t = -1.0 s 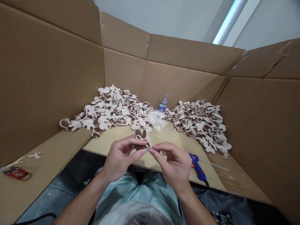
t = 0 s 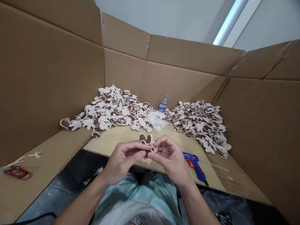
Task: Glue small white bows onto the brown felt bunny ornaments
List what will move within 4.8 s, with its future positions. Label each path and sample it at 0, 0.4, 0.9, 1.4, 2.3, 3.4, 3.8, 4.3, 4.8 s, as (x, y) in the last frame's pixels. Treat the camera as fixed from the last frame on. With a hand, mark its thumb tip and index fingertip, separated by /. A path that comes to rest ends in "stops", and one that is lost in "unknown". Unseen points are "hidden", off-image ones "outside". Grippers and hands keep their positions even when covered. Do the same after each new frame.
brown felt bunny ornament: (146, 146) (147, 147) (147, 148) (138, 138) (140, 140) (151, 157) (149, 152) (149, 150) (148, 149)
small white label tag: (149, 154) (149, 156) (149, 157) hidden hidden (150, 162) (151, 156) (150, 155) (150, 153)
left hand: (146, 152)/(152, 149) (146, 153)/(151, 150) (149, 157)/(149, 153) (144, 146)/(139, 143) (146, 149)/(144, 138) (153, 181)/(149, 158) (153, 172)/(150, 153) (153, 166)/(149, 151) (153, 163)/(150, 150)
right hand: (150, 156)/(156, 147) (153, 155)/(156, 149) (157, 154)/(154, 151) (171, 152)/(168, 152) (173, 152)/(173, 156) (175, 152)/(176, 156) (177, 153)/(175, 155) (177, 152)/(177, 154) (178, 151)/(179, 153)

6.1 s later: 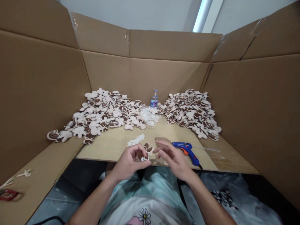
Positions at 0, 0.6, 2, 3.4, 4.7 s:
brown felt bunny ornament: (145, 153) (169, 142) hidden hidden hidden
brown felt bunny ornament: hidden hidden (94, 131) (148, 149) (160, 161)
blue hot glue gun: (188, 151) hidden (189, 142) (173, 142) (175, 151)
left hand: (151, 163)/(145, 158) (146, 152)/(147, 154) (99, 132)/(94, 127) (150, 156)/(144, 154) (158, 168)/(157, 158)
right hand: (160, 152)/(155, 143) (173, 140)/(173, 138) (188, 148)/(190, 151) (164, 153)/(169, 150) (161, 165)/(167, 161)

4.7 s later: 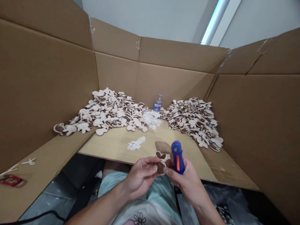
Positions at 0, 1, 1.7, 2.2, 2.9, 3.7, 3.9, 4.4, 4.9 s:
brown felt bunny ornament: (162, 163) (144, 147) (144, 147) (144, 146) (142, 145) (132, 134) (128, 133) (126, 134) (126, 134)
blue hot glue gun: (178, 154) (175, 149) (176, 148) (177, 147) (186, 142) (186, 154) (181, 152) (182, 157) (182, 157)
left hand: (159, 170)/(159, 161) (149, 157)/(147, 144) (148, 157)/(147, 144) (148, 157)/(146, 145) (147, 154)/(144, 143) (136, 141)/(133, 132) (133, 139)/(131, 130) (131, 139)/(129, 130) (131, 140)/(129, 130)
right hand: (162, 168)/(168, 164) (171, 159)/(175, 162) (173, 158)/(175, 160) (174, 158)/(176, 159) (181, 152)/(182, 152) (185, 156)/(188, 160) (179, 153)/(178, 156) (145, 141)/(142, 139) (143, 141)/(141, 144)

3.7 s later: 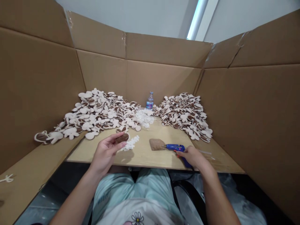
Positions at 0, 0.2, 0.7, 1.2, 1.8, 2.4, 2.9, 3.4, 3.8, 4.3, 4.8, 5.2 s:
brown felt bunny ornament: (122, 136) (118, 135) (116, 137) (116, 137) (115, 137) (117, 138) (120, 139) (122, 140) (124, 141) (125, 143) (125, 144) (126, 145)
blue hot glue gun: (179, 149) (172, 148) (173, 154) stops
small white label tag: hidden hidden hidden hidden hidden (133, 140) (135, 144) (137, 145) (136, 146) (133, 151) stops
left hand: (127, 143)/(123, 133) (124, 141)/(120, 132) (121, 141)/(119, 132) (121, 142)/(119, 132) (121, 142)/(119, 133) (122, 143)/(120, 133) (125, 145)/(124, 135) (127, 147)/(126, 136) (129, 150)/(129, 139) (131, 153)/(130, 143) (132, 153)/(131, 146) (131, 153)/(131, 148)
right hand: (179, 152)/(181, 155) (172, 149)/(172, 152) (139, 141)/(136, 139) (136, 141)/(135, 144) (137, 141)/(136, 141) (132, 141)/(133, 140) (135, 144)/(137, 143) (139, 144)/(141, 145) (138, 148)/(138, 145) (141, 153)/(134, 151) (140, 152)/(134, 152) (138, 152)/(134, 152)

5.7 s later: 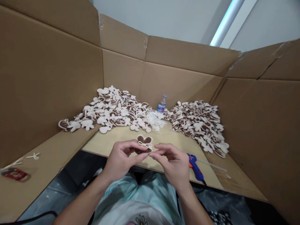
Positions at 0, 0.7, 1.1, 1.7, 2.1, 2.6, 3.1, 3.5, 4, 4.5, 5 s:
brown felt bunny ornament: (144, 145) (140, 145) (152, 159) (182, 142) hidden hidden hidden hidden hidden hidden hidden
brown felt bunny ornament: hidden (136, 125) (136, 125) (136, 125) (136, 125) (133, 126) (148, 137) (154, 143) stops
blue hot glue gun: (194, 164) (194, 164) (194, 164) (194, 164) (197, 160) (195, 157) (193, 144) (187, 147) (187, 147) (188, 147) (190, 147)
left hand: (147, 155)/(147, 151) (148, 156)/(137, 153) (157, 174)/(148, 165) (143, 136)/(144, 142) (136, 129)/(136, 127) (136, 126)/(135, 125) (150, 143)/(148, 139) (156, 151)/(153, 143) stops
right hand: (151, 153)/(154, 149) (158, 150)/(157, 147) (159, 165)/(154, 156) (185, 149)/(185, 144) (193, 156)/(199, 164) (194, 163)/(194, 166) (186, 154)/(186, 149) (179, 157)/(179, 153) (181, 158)/(180, 153) (182, 157)/(181, 152) (183, 157)/(182, 151)

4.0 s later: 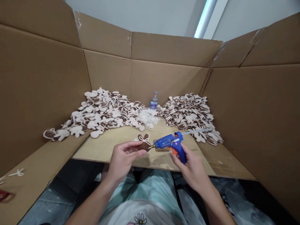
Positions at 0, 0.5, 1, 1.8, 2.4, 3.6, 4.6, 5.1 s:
brown felt bunny ornament: (143, 142) (144, 142) (143, 142) (142, 142) (133, 135) (126, 134) (130, 135) (132, 137)
blue hot glue gun: (173, 142) (174, 142) (176, 142) (180, 140) (184, 150) (182, 154) stops
left hand: (147, 151)/(142, 143) (146, 152)/(142, 143) (146, 151)/(142, 143) (143, 149)/(139, 141) (136, 143)/(130, 134) (129, 140)/(125, 133) (132, 142)/(128, 135) (136, 146)/(131, 138)
right hand: (171, 153)/(171, 149) (173, 152)/(172, 147) (174, 152)/(173, 147) (178, 148)/(178, 147) (182, 156)/(187, 157) (139, 143)/(137, 143) (144, 141)/(145, 139) (140, 145)/(142, 145)

